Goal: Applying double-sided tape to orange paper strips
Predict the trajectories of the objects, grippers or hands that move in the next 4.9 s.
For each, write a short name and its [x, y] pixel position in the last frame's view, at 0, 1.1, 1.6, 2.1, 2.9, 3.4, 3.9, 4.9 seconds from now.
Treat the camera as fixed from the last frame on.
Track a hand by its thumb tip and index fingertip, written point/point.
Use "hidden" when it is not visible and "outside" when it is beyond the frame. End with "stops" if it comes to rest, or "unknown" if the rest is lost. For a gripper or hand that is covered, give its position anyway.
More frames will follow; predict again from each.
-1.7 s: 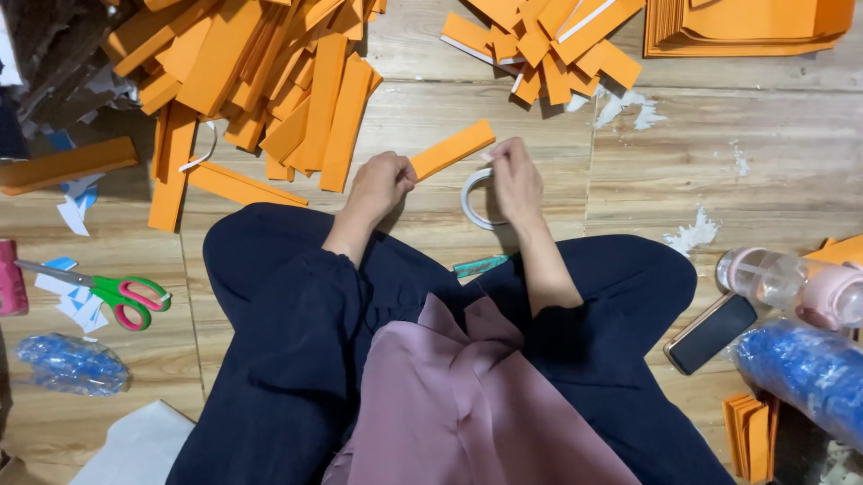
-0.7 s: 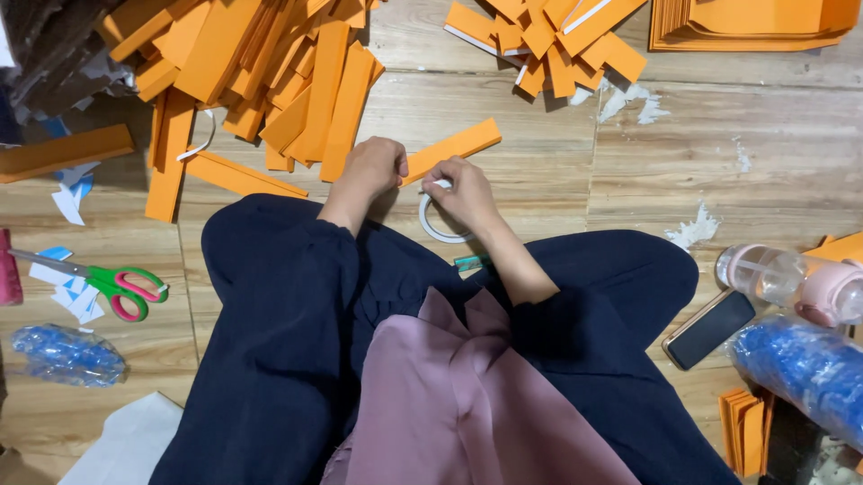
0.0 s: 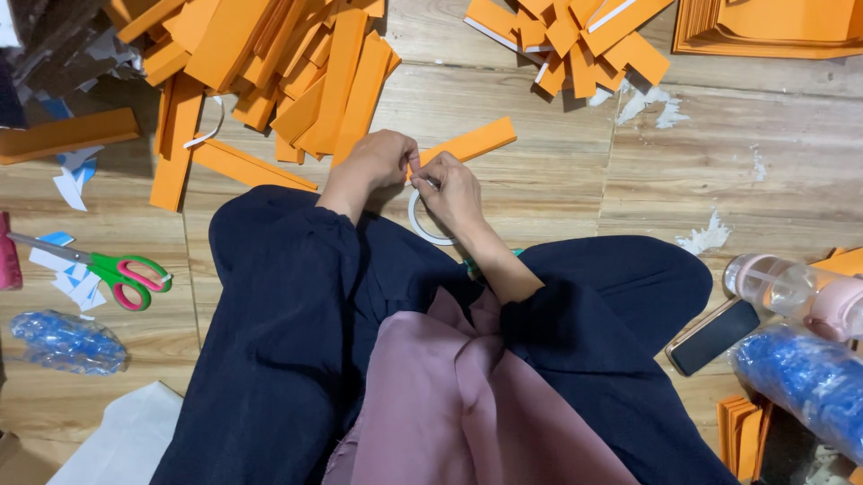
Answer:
white double-sided tape roll: [437, 216] [476, 194] [515, 183] [498, 227] [492, 222] [497, 226] [494, 227] [500, 219]
orange paper strip: [461, 148] [462, 149] [408, 110] [462, 131] [479, 180] [481, 175] [478, 172] [484, 159]
left hand: [398, 177]/[412, 174] [404, 177]/[412, 173] [405, 181]/[411, 172] [448, 148]/[449, 130] [435, 200]/[457, 184] [425, 197]/[447, 181] [426, 196]/[449, 174] [438, 187]/[464, 177]
right hand: [415, 183]/[416, 179] [444, 178]/[450, 173] [485, 164]/[489, 160] [465, 212]/[471, 208] [465, 194]/[471, 192] [477, 196]/[481, 195] [478, 190]/[479, 191] [479, 181]/[485, 179]

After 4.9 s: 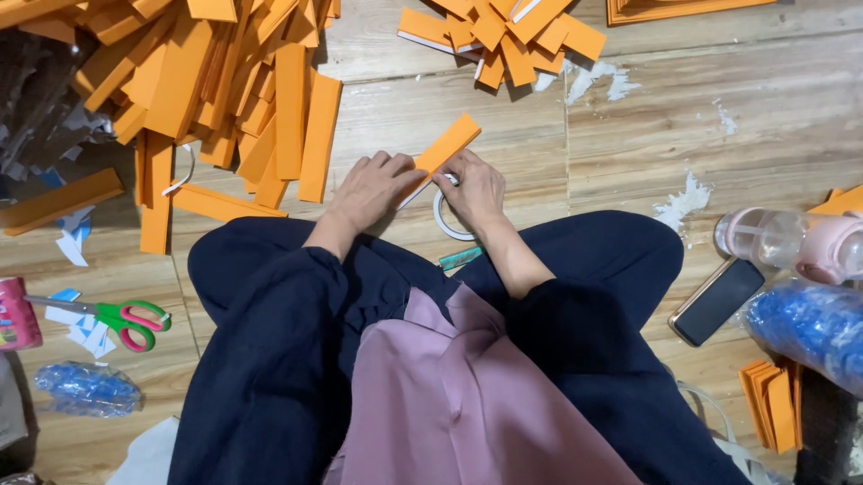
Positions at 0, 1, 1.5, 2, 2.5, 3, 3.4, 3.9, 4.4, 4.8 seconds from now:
white double-sided tape roll: [461, 212] [460, 210] [459, 209] [460, 209] [460, 208] [461, 206] [460, 206] [461, 206] [471, 199] [510, 171]
left hand: [397, 190]/[420, 177] [396, 188]/[420, 175] [392, 189]/[419, 175] [412, 195]/[421, 175] [407, 204]/[417, 176] [406, 205]/[417, 178] [407, 205]/[417, 178] [406, 207]/[417, 180] [413, 196]/[414, 186] [413, 195]/[420, 184]
right hand: [434, 178]/[440, 175] [435, 177]/[439, 175] [435, 176]/[439, 175] [433, 176]/[440, 175] [431, 176]/[439, 174] [432, 177]/[441, 176] [432, 176]/[440, 175] [432, 177]/[440, 174] [433, 175]/[442, 174] [460, 161]/[466, 156]

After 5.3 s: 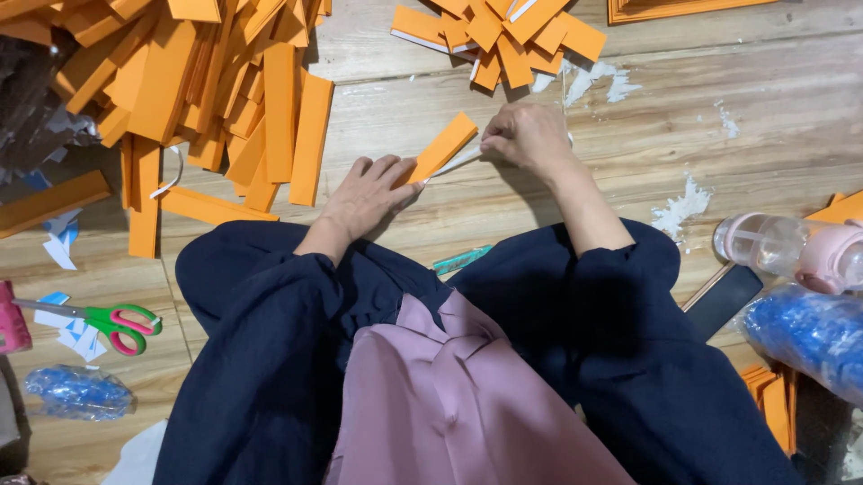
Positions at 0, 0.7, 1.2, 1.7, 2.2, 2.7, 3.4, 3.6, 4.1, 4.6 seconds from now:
white double-sided tape roll: [542, 145] [552, 149] [552, 154] [548, 155] [543, 157] [542, 159] [541, 163] [540, 163] [527, 170] [496, 195]
orange paper strip: [434, 156] [444, 156] [446, 157] [446, 155] [447, 155] [448, 157] [450, 157] [449, 156] [446, 159] [407, 186]
left hand: [402, 204]/[415, 187] [405, 199]/[419, 190] [401, 201]/[420, 188] [401, 199]/[422, 188] [399, 203]/[424, 187] [397, 201]/[424, 188] [387, 200]/[426, 187] [388, 199]/[425, 186] [384, 193]/[418, 188] [476, 218]/[465, 163]
right hand: [483, 147]/[490, 138] [486, 141]/[495, 137] [491, 142]/[498, 140] [493, 140]/[498, 138] [495, 140]/[500, 139] [498, 138]/[504, 136] [492, 138]/[500, 134] [492, 138]/[500, 134] [490, 140]/[493, 137] [469, 162]/[471, 161]

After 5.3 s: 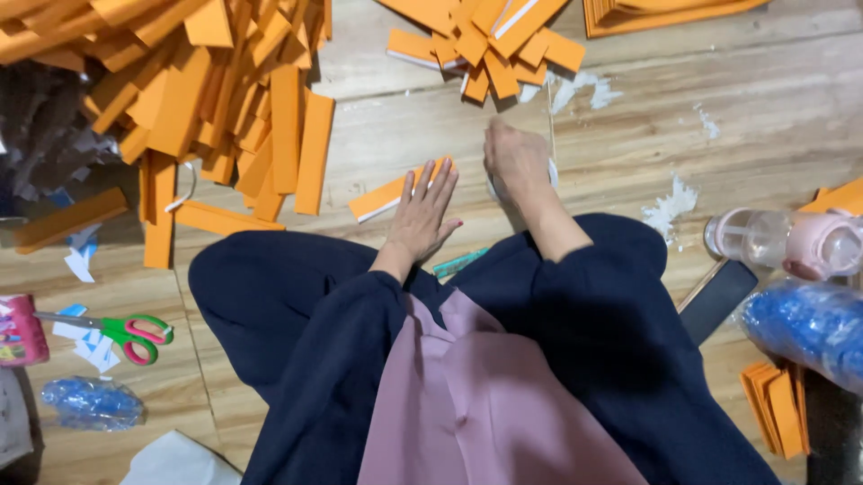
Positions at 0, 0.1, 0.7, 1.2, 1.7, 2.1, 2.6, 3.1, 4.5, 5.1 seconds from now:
white double-sided tape roll: [523, 182] [516, 197] [509, 201] [496, 182] [477, 204] [467, 227] [479, 223] [487, 216] [436, 224] [425, 217]
orange paper strip: [399, 191] [384, 194] outside [468, 22] stops
orange paper strip: [314, 154] [314, 154] [314, 154] [316, 153] [403, 171] [405, 165] [399, 167] [395, 172] [424, 168] [419, 160]
left hand: [463, 221]/[455, 170] [442, 207]/[437, 164] [478, 13]/outside [326, 187]/[323, 170] [406, 193]/[399, 193] [402, 192]/[391, 179] [427, 230]/[383, 192] [408, 242]/[358, 209] [387, 202]/[387, 200] [381, 202]/[384, 198]
right hand: [488, 137]/[498, 139] [489, 132]/[508, 136] [484, 142]/[515, 111] [472, 155]/[483, 131] [451, 172]/[462, 167] [418, 215]/[405, 180] [425, 210]/[428, 157] [434, 195]/[453, 140] [404, 203]/[408, 204] [389, 202]/[395, 203]

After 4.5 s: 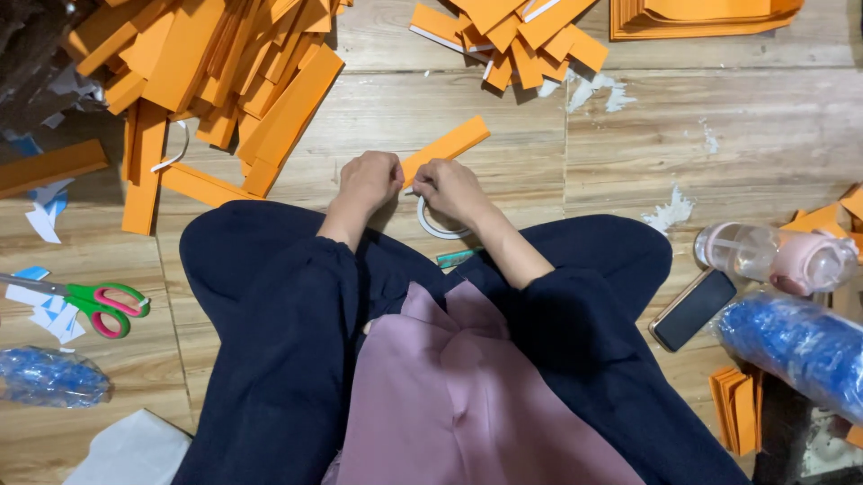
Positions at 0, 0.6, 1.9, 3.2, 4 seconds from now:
white double-sided tape roll: [445, 212] [437, 204] [441, 195] [517, 152] [519, 158]
left hand: [395, 184]/[395, 183] [389, 183]/[392, 180] [386, 187]/[396, 175] [383, 167]/[391, 169] [382, 172]/[389, 171]
right hand: [415, 187]/[418, 188] [401, 184]/[406, 186] [399, 187]/[408, 184] [477, 140]/[482, 139] [488, 130]/[493, 127]

